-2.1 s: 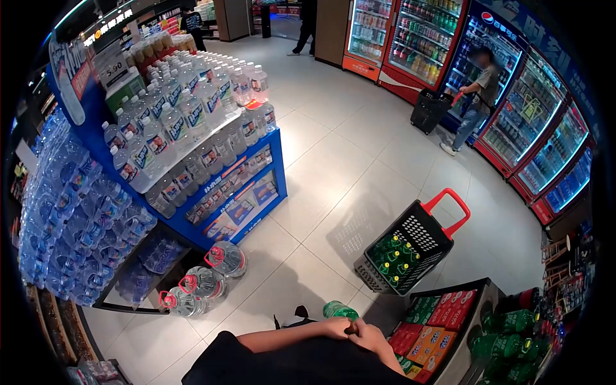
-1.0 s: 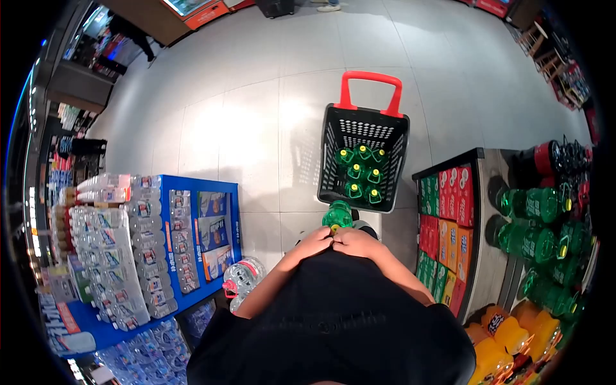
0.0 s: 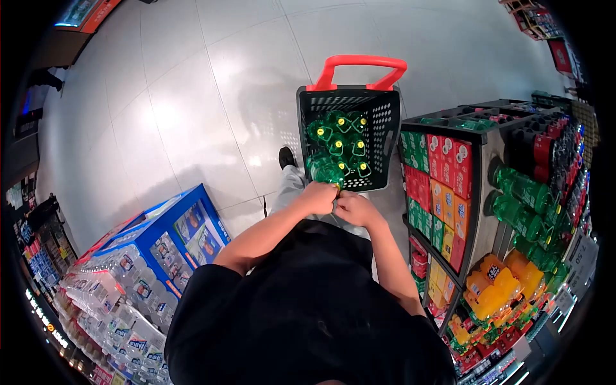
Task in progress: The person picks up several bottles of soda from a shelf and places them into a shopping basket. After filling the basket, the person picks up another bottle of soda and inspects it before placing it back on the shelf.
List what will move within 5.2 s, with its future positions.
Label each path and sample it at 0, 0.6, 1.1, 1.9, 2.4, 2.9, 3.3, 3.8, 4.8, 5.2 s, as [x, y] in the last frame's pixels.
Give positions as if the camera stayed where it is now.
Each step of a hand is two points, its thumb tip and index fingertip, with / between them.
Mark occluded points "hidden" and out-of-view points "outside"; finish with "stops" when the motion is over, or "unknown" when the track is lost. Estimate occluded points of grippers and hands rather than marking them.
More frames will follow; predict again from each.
green soda bottle with yellow cap: [327, 171] [327, 151] [325, 147] [325, 153] stops
green soda bottle with yellow cap: [518, 216] [518, 216] [518, 216] [518, 216] [518, 216] [518, 216] [518, 216] [518, 216] [527, 234] [516, 252]
left hand: [329, 202]/[332, 197] [325, 169]/[324, 167] [314, 160]/[316, 158] [304, 200]/[301, 195] [280, 196]/[279, 196] [272, 231]/[266, 230] [342, 243]/[336, 239] [394, 260]/[392, 257] [539, 253]/[545, 253] [515, 285]/[519, 281]
right hand: [337, 209]/[342, 208] [328, 166]/[330, 170] [338, 173]/[339, 173] [362, 198]/[362, 199] [360, 232]/[359, 229] [357, 264]/[357, 261] [378, 286]/[375, 284] [358, 303]/[355, 302] [500, 279]/[505, 276] [511, 286]/[514, 290]

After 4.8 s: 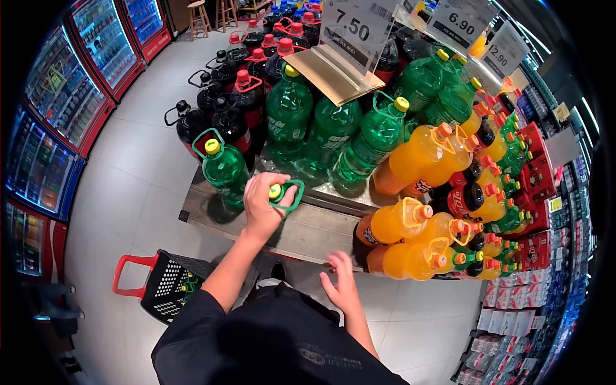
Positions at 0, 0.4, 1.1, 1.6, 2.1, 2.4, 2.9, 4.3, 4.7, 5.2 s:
green soda bottle with yellow cap: [197, 311] [197, 311] [197, 311] [197, 311] [197, 311] [197, 311] [197, 311] [197, 311] [197, 311] [185, 306]
green soda bottle with yellow cap: [273, 200] [288, 234] [315, 324] [280, 357] [239, 367] [199, 363] [178, 348] [192, 324] [196, 321] [189, 320]
left hand: [291, 190]/[282, 182] [322, 266]/[316, 257] [327, 336]/[313, 334] [298, 371]/[289, 365] [264, 376]/[259, 370] [213, 370]/[212, 370] [193, 359]/[192, 359] [206, 336]/[203, 333] [206, 326]/[206, 324] [181, 308]/[178, 304]
right hand: [322, 275]/[327, 261] [317, 277]/[327, 274] [328, 350]/[325, 347] [292, 369]/[288, 365] [259, 379]/[256, 374] [213, 375]/[208, 369] [193, 360]/[190, 355] [200, 329]/[198, 324] [215, 323]/[216, 318] [217, 323]/[215, 319]

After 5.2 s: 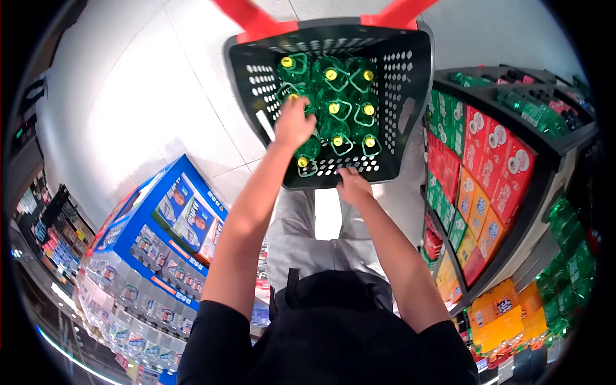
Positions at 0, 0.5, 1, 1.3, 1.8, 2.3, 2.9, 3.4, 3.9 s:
green soda bottle with yellow cap: [295, 99] [306, 113] stops
green soda bottle with yellow cap: [307, 150] [313, 137] [306, 143] [310, 143] [305, 145] stops
green soda bottle with yellow cap: [293, 69] [288, 78] [297, 86] stops
left hand: [309, 116]/[307, 102] [300, 96]/[300, 85] [304, 110]/[305, 93] [304, 156]/[306, 145] [226, 248]/[225, 246] [251, 195]/[252, 191] [271, 259]/[269, 254] [302, 284]/[301, 278] [214, 253]/[215, 253]
right hand: [339, 184]/[338, 172] [309, 167]/[300, 162] [304, 162]/[303, 151] [331, 172]/[329, 164] [364, 240]/[365, 235] [332, 258]/[340, 246] [342, 277]/[344, 270] [344, 290]/[343, 287] [323, 266]/[324, 260]

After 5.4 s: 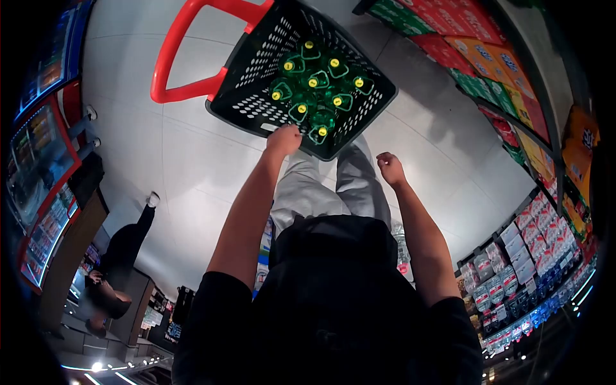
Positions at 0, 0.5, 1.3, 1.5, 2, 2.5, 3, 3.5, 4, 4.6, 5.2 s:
green soda bottle with yellow cap: [322, 121] [323, 121] [322, 123] [323, 122] [325, 130] [321, 146] [331, 160] [390, 212] [440, 257] [452, 251] [536, 198]
left hand: [297, 136]/[297, 136] [312, 142]/[311, 137] [312, 142]/[311, 138] [310, 141]/[309, 137] [322, 163]/[317, 156] [309, 181]/[307, 180] [328, 197]/[326, 194] [401, 253]/[398, 241] [432, 279]/[432, 270] [446, 277]/[445, 269] [512, 186]/[527, 163]
right hand: [380, 161]/[379, 158] [321, 148]/[321, 142] [319, 151]/[319, 147] [319, 151]/[319, 145] [322, 162]/[327, 152] [312, 178]/[317, 166] [327, 198]/[333, 185] [400, 247]/[401, 239] [434, 277]/[433, 278] [446, 274]/[444, 269] [559, 261]/[559, 261]

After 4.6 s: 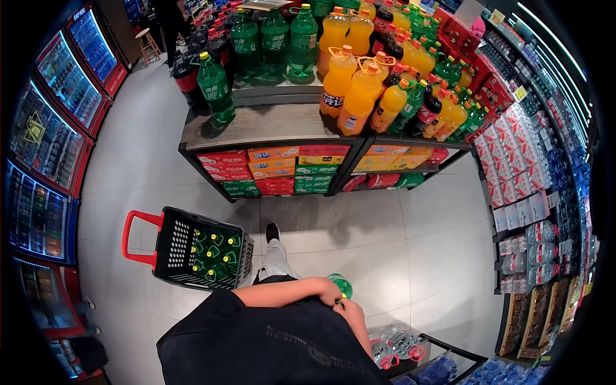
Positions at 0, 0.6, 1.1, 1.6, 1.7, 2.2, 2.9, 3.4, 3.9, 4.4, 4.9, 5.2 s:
green soda bottle with yellow cap: [339, 288] [299, 184] [273, 109] [250, 86] [246, 84] [254, 88] [249, 89] stops
left hand: [332, 306]/[334, 303] [282, 205]/[285, 184] [277, 135]/[259, 118] [257, 107]/[236, 101] [254, 105]/[233, 101] [256, 111]/[243, 112] [214, 152]/[212, 148] [268, 259]/[268, 260] [290, 269]/[289, 271] [300, 314]/[305, 309] [330, 357]/[331, 353] [293, 343]/[294, 339]
right hand: [335, 304]/[338, 304] [303, 173]/[309, 172] [267, 79]/[269, 70] [243, 53]/[242, 49] [236, 51]/[237, 47] [243, 63]/[245, 57] [257, 142]/[256, 140] [309, 183]/[308, 184] [361, 198]/[364, 201] [313, 230]/[314, 229] [286, 278]/[285, 274] [289, 262]/[292, 258]

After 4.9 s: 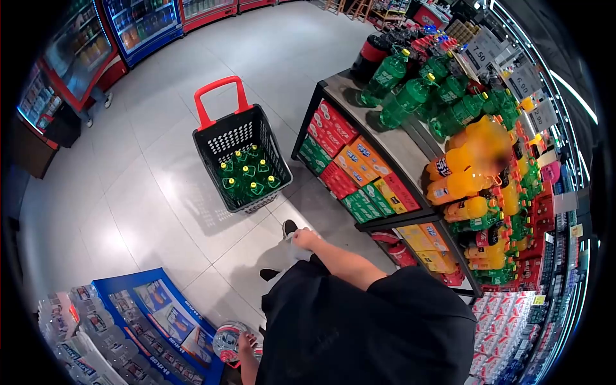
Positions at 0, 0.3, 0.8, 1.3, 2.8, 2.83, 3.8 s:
green soda bottle with yellow cap: [232, 184] [232, 184] [232, 184] [232, 184] [232, 166] [230, 164] [233, 201]
left hand: [244, 331]/[247, 329] [236, 291]/[239, 290] [216, 240]/[217, 241] [213, 190]/[213, 191] [222, 165]/[223, 167] [218, 163]/[219, 165] [242, 191]/[242, 200]
right hand: [294, 242]/[295, 239] [302, 236]/[305, 235] [283, 191]/[284, 192] [285, 222]/[287, 225] [221, 174]/[221, 172] [218, 171]/[219, 170] [215, 191]/[227, 210]

